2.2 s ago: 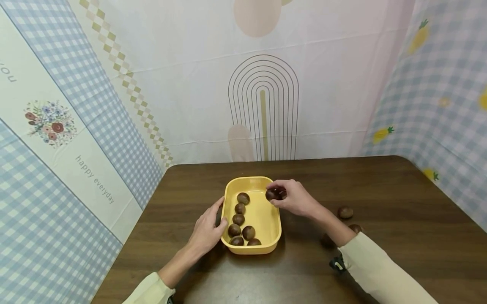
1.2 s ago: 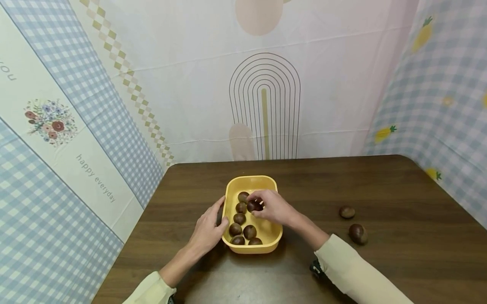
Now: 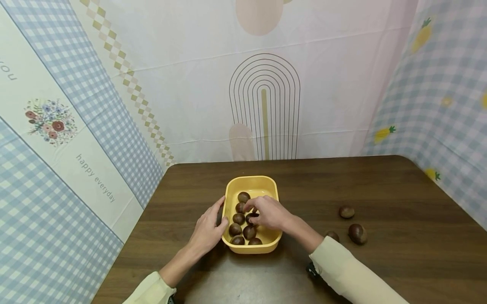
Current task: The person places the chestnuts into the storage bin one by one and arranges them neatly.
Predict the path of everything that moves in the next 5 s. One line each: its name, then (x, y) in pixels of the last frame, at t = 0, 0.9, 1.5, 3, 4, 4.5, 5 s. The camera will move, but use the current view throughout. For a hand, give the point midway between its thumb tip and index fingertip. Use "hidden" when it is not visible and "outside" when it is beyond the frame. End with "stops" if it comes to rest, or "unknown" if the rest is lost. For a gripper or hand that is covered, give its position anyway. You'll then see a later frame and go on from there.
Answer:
small brown chestnut: (346, 212) (346, 212) (346, 212) (346, 212) (339, 202) (310, 190) (274, 190)
right hand: (248, 216) (262, 198) (284, 194) (339, 207) (329, 203) (304, 192) (271, 190)

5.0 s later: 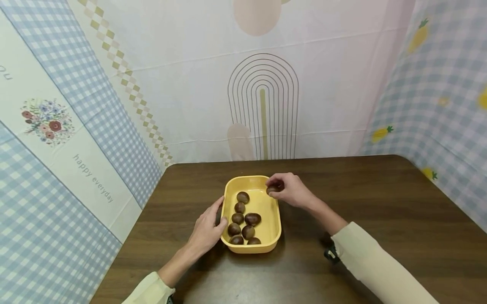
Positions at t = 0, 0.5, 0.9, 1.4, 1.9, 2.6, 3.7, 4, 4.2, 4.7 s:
small brown chestnut: (273, 190) (254, 196) (250, 199) (249, 202) (249, 206) stops
right hand: (270, 190) (252, 197) (249, 200) (248, 204) (247, 207) (251, 196) (309, 190) (327, 200) (338, 206) (350, 221)

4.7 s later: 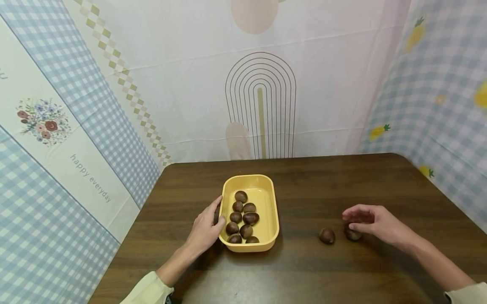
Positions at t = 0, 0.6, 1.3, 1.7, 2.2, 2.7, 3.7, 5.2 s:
large brown chestnut: (353, 231) (354, 232) (352, 225) (339, 209) (310, 192) (273, 185) (252, 193) (251, 198)
right hand: (348, 219) (352, 230) (349, 221) (337, 206) (308, 191) (271, 185) (249, 193) (251, 182)

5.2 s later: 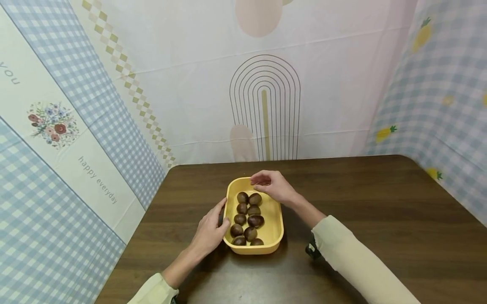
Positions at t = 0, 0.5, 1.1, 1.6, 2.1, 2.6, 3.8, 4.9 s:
round brown chestnut: (332, 239) (332, 239) (332, 239) (332, 239) (332, 239) (334, 242) (316, 223) (267, 211)
right hand: (255, 184) (275, 180) (303, 195) (315, 214) (329, 230) (333, 238) (314, 220) (266, 212)

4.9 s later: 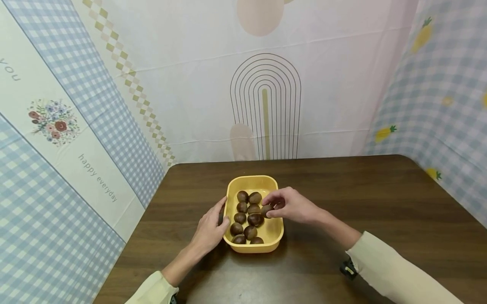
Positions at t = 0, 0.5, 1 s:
round brown chestnut: (267, 210) (259, 222) (265, 229)
right hand: (266, 211) (259, 223) (260, 226)

